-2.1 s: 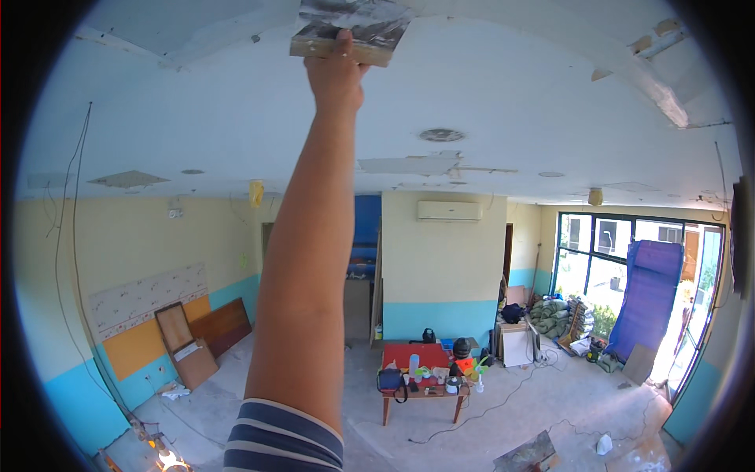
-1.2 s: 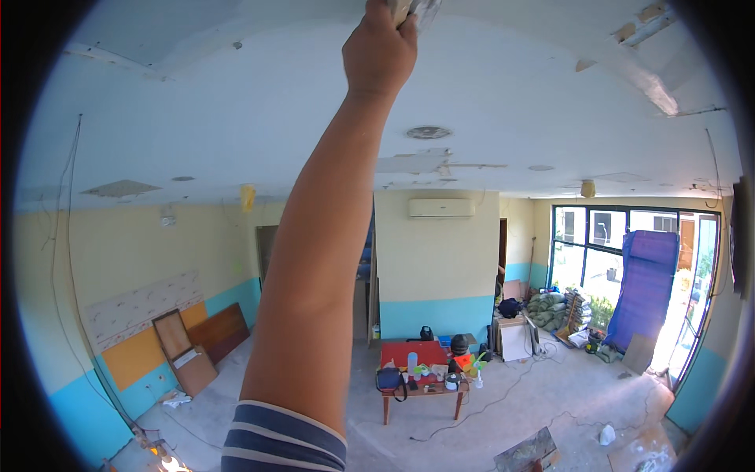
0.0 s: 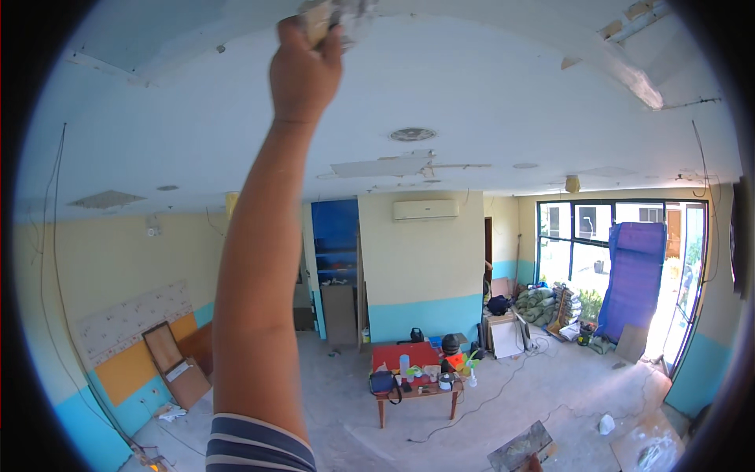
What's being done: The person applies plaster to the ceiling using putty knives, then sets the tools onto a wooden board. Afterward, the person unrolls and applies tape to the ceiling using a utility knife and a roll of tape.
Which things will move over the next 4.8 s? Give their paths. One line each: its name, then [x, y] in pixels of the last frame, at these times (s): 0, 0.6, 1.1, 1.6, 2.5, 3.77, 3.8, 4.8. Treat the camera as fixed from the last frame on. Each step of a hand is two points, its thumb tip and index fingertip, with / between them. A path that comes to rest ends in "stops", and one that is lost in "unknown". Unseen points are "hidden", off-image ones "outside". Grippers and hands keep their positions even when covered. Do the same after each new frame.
wide putty knife with wooden grip: [336, 18] [326, 14] [203, 49] [330, 338] [337, 456] [381, 427] [381, 428] [234, 171]
wide putty knife with wooden grip: [521, 450] [521, 448] [509, 448] [451, 446] [393, 459] [434, 427] [432, 429] [432, 442]
left hand: [344, 30]/[300, 25] [332, 15]/[288, 16] [199, 54]/[168, 71] [315, 321]/[317, 320] [345, 446]/[340, 443] [376, 432]/[369, 421] [378, 433]/[371, 422] [228, 182]/[221, 173]
right hand: [533, 459]/[524, 455] [532, 459]/[522, 455] [520, 458]/[510, 453] [464, 445]/[452, 443] [410, 451]/[400, 454] [436, 441]/[443, 432] [435, 442]/[441, 434] [444, 449]/[434, 446]

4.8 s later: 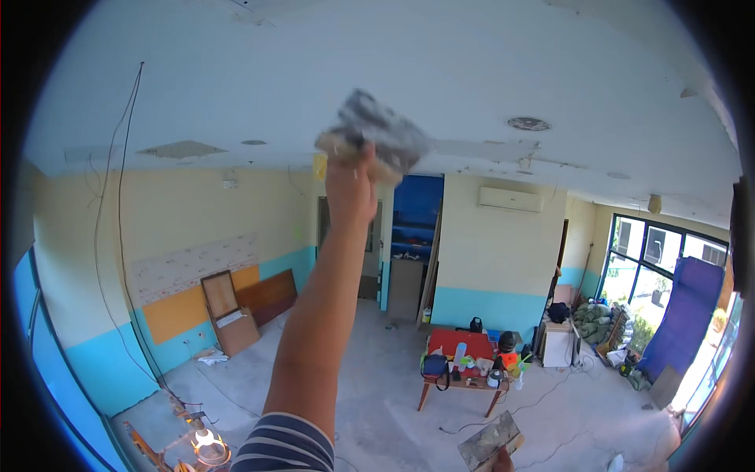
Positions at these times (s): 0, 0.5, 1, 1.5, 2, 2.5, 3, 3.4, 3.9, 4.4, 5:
wide putty knife with wooden grip: [373, 137] [395, 10] [390, 9] [260, 24] [392, 6] [381, 45] outside [262, 24] [291, 34] [298, 73] outside
wide putty knife with wooden grip: [491, 442] [523, 454] [525, 456] [524, 458] [517, 460] [527, 470] [520, 463] [521, 462] [510, 457] [516, 465] [521, 469]
left hand: [367, 148]/[354, 137] [390, 3]/[388, 4] [393, 13]/[355, 15] [262, 28]/[235, 46] [382, 2]/[389, 3] [393, 57]/[372, 56] outside [267, 27]/[240, 46] [287, 36]/[291, 36] [296, 75]/[290, 84] [358, 10]/[321, 5]
right hand: [500, 451]/[491, 446] outside/[520, 464] outside/[524, 468] outside outside outside outside outside outside outside outside

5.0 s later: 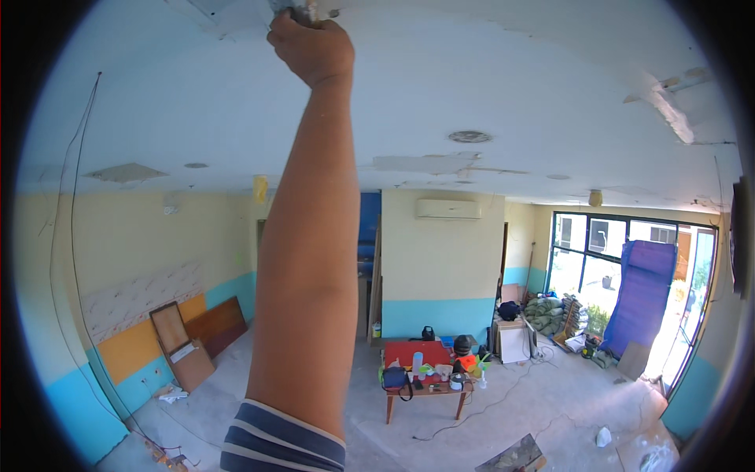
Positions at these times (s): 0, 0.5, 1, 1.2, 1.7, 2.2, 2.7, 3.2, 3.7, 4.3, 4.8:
wide putty knife with wooden grip: [301, 8] [486, 24] [517, 359] [484, 440] [423, 443] [442, 453] [408, 441] [430, 444] [399, 427] [206, 100] [212, 34]
wide putty knife with wooden grip: [512, 457] outside [519, 457] [500, 462] [493, 445] [487, 446] [472, 454] [464, 470] [481, 449] [486, 444] [498, 445]
left hand: [322, 23]/[286, 16] [509, 33]/[500, 18] [510, 346]/[505, 342] [483, 417]/[483, 423] [427, 435]/[423, 431] [441, 459]/[445, 445] [390, 448]/[406, 441] [416, 458]/[427, 449] [396, 432]/[397, 418] [217, 113]/[216, 109] [245, 40]/[226, 44]
right hand: outside/[512, 469] outside [536, 459]/[522, 455] [514, 454]/[499, 452] [508, 446]/[493, 444] [504, 444]/[496, 440] [491, 449]/[478, 450] [475, 458]/[463, 461] [495, 444]/[484, 439] [502, 449]/[495, 446] [513, 452]/[505, 449]

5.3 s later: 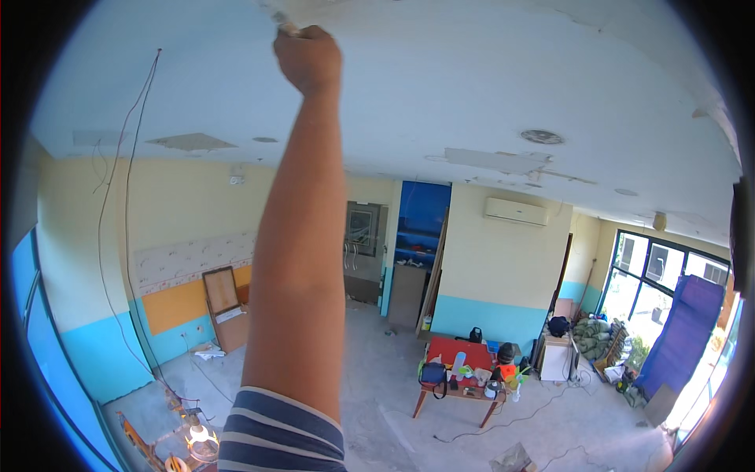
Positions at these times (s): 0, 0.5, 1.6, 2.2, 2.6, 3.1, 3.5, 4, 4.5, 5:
wide putty knife with wooden grip: [281, 19] outside [389, 19] [319, 43] outside [541, 15] [345, 34] [321, 18] [299, 5] [537, 5]
wide putty knife with wooden grip: [512, 460] [518, 463] outside [529, 471] [528, 471] outside outside [503, 464] [516, 470] outside
left hand: [310, 29]/[296, 28] [406, 6]/outside [401, 32]/[410, 19] [343, 48]/[316, 44] [392, 12]/[351, 6] [554, 42]/[522, 14] [342, 15]/[341, 20] outside [326, 11]/[304, 15] [569, 14]/outside
right hand: outside/[517, 466] outside outside outside outside outside outside [515, 471]/[508, 462] outside outside

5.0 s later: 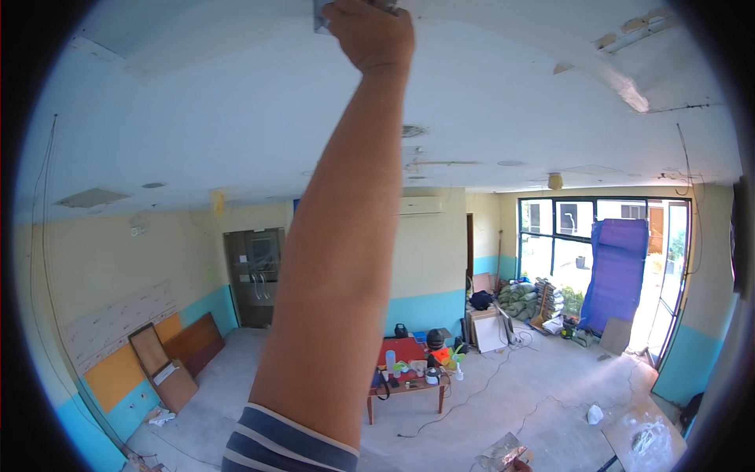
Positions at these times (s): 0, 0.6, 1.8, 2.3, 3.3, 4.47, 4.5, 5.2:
wide putty knife with wooden grip: [352, 9] [478, 275] [305, 424] [282, 431] [245, 462] [257, 429] [261, 428] [106, 121]
wide putty knife with wooden grip: [503, 454] [502, 436] [374, 402] [319, 395] [289, 447] [317, 416] [316, 417] [330, 428]
left hand: [389, 8]/outside [477, 302]/[476, 292] [296, 447]/[303, 431] [285, 453]/[292, 438] [241, 443]/[233, 443] [251, 434]/[244, 426] [255, 433]/[247, 424] [102, 129]/[93, 117]
right hand: [515, 461]/[509, 457] [517, 437]/[507, 430] [392, 400]/[390, 393] [327, 410]/[333, 395] [302, 435]/[289, 438] [324, 430]/[327, 417] [322, 431]/[326, 418] [341, 435]/[346, 423]

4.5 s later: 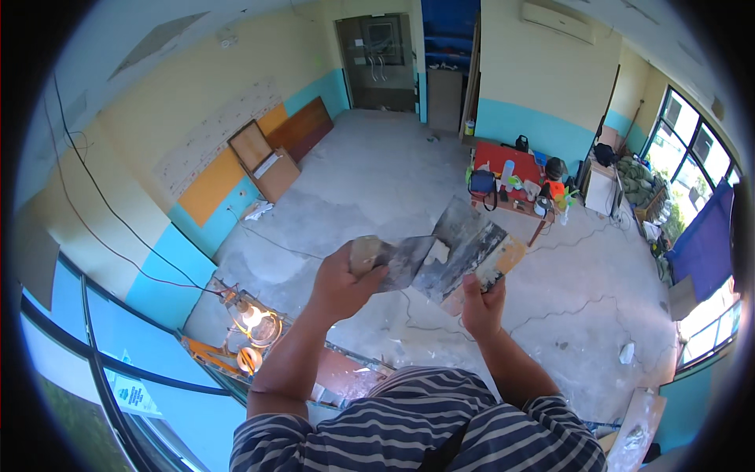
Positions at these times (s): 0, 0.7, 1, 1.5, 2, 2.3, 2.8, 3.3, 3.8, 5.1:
wide putty knife with wooden grip: [392, 262] hidden hidden hidden hidden [182, 104] [304, 252] [253, 179] hidden hidden
wide putty knife with wooden grip: [466, 254] [468, 263] [488, 267] [493, 275] [462, 280] [423, 261] [398, 250] [393, 226] [448, 250] [466, 286]
right hand: [469, 277]/[477, 258] [479, 278]/[487, 260] [498, 286]/[506, 270] [506, 293]/[515, 279] [476, 286]/[481, 266] [451, 256]/[439, 242] [418, 255]/[416, 233] [412, 248]/[418, 221] [464, 259]/[455, 247] [463, 308]/[470, 292]

